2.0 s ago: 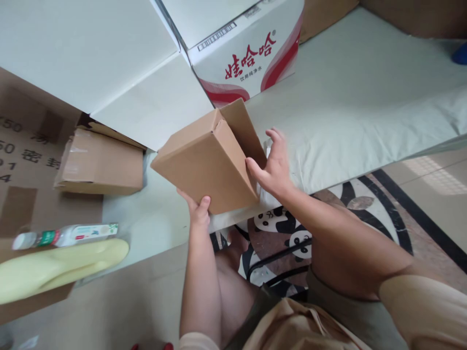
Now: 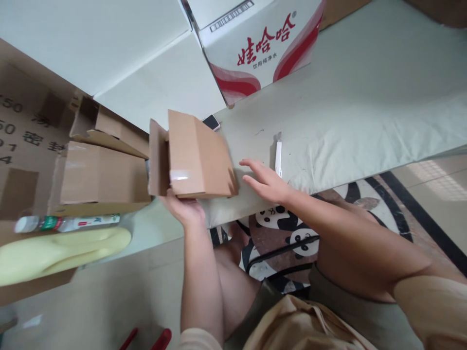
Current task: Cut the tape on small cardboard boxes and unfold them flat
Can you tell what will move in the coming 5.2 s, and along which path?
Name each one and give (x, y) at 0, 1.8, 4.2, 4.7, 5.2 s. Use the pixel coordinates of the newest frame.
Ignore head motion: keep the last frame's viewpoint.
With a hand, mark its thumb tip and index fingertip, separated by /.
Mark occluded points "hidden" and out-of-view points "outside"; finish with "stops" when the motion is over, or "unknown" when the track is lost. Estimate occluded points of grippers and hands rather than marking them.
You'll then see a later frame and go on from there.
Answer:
small brown cardboard box: (193, 157) (243, 217) outside outside outside
right hand: (242, 177)/(238, 166) (259, 181)/(258, 173) (442, 102)/(454, 121) (314, 139)/(316, 130) (226, 191)/(215, 184)

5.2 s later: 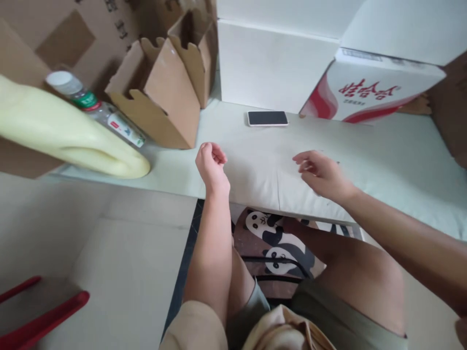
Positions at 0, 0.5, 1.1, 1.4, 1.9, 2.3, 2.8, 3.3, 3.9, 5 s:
small brown cardboard box: (157, 97) (163, 96) (296, 165) (283, 163) (269, 164) (278, 166) (288, 169) (264, 153) (289, 137) (280, 143)
white utility knife: (337, 173) (337, 173) (337, 173) (337, 173) (337, 173) (337, 173) (337, 173) (337, 173) (337, 173) (323, 174)
left hand: (209, 141)/(217, 149) (180, 144)/(193, 152) (236, 144)/(247, 143) (247, 133)/(261, 153) (240, 135)/(261, 160) (247, 134)/(264, 161) (276, 143)/(276, 135) unknown
right hand: (302, 175)/(293, 164) (166, 107)/(152, 102) (344, 180)/(334, 183) (357, 165)/(344, 154) (368, 172)/(366, 156) (353, 171)/(371, 154) (360, 175)/(339, 171) (346, 168)/(332, 156) (344, 181)/(333, 159) (327, 176)/(319, 174)

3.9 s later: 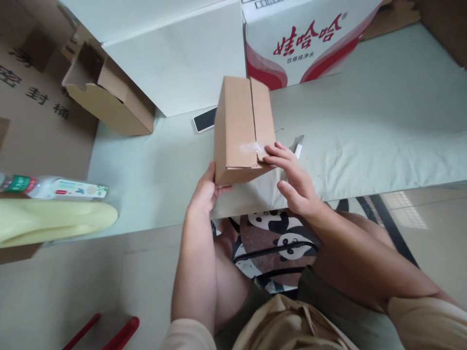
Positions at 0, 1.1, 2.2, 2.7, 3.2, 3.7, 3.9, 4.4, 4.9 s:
small brown cardboard box: (244, 129) (233, 142) (235, 141) (235, 140) (235, 139) (236, 138) (236, 138) (235, 137) (229, 138)
white utility knife: (296, 154) (282, 164) (320, 181) (262, 205) (256, 205) (250, 203) (250, 201) (257, 215) (287, 164)
left hand: (214, 161)/(227, 166) (228, 176)/(231, 158) (234, 172)/(235, 156) (233, 173)/(234, 157) (233, 173)/(233, 156) (234, 173)/(234, 157) (234, 173)/(235, 158) (232, 174)/(230, 158) (217, 175)/(218, 159)
right hand: (276, 184)/(260, 159) (287, 163)/(281, 163) (286, 169)/(285, 166) (247, 194)/(245, 191) (245, 197)/(239, 190) (249, 202)/(241, 195) (248, 200)/(241, 193) (254, 209)/(245, 202) (276, 169)/(281, 156)

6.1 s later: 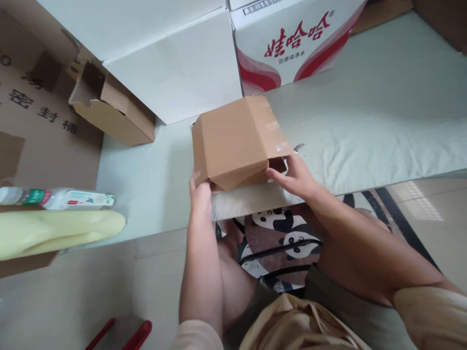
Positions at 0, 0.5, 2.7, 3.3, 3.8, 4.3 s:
small brown cardboard box: (239, 142) (242, 140) (246, 183) (231, 151) (466, 75) outside
left hand: (211, 173)/(205, 161) (213, 170)/(206, 163) (183, 163)/(209, 167) (182, 163)/(189, 160) (192, 168)/(197, 170) (192, 164)/(195, 169)
right hand: (264, 169)/(267, 153) (267, 163)/(280, 148) (277, 155)/(280, 152) (275, 161)/(278, 168) outside (396, 34)/(375, 63)

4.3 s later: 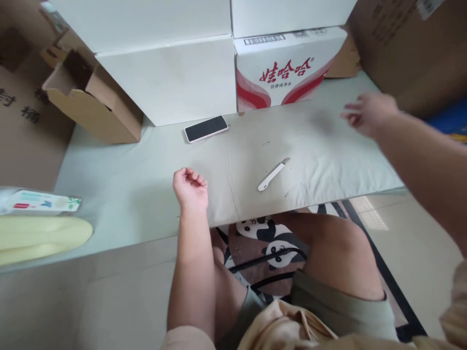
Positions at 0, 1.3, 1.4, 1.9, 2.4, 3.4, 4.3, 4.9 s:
small brown cardboard box: (95, 100) (95, 100) (108, 114) (138, 141) (233, 175) (222, 181) (228, 184) (228, 183)
left hand: (186, 169)/(189, 174) (134, 193)/(131, 215) (135, 194)/(130, 216) (79, 233)/(91, 235) (137, 173)/(147, 165) (189, 186)/(183, 178) (189, 198)/(185, 181) (198, 186)/(202, 172)
right hand: (357, 84)/(344, 101) (109, 134)/(101, 117) (107, 135)/(100, 115) (154, 149)/(151, 154) (266, 178)/(269, 180) (285, 171)/(265, 171) (293, 186)/(263, 176) (289, 180)/(272, 167)

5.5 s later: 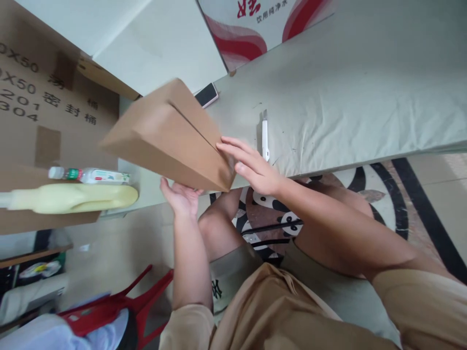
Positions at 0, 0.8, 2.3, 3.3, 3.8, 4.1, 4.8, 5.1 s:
small brown cardboard box: (171, 136) (215, 144) (216, 145) stops
white utility knife: (265, 136) (264, 130) (271, 192) (272, 194) (279, 198) (282, 198) (289, 197) (284, 196)
left hand: (162, 174)/(187, 165) (215, 160)/(211, 143) (213, 163)/(210, 144) stops
right hand: (231, 167)/(213, 150) (255, 150)/(254, 150) (255, 182)/(263, 188) (252, 186)/(265, 196) (259, 189)/(272, 199) (261, 191)/(276, 200) (268, 193)/(280, 199) (264, 194)/(275, 198)

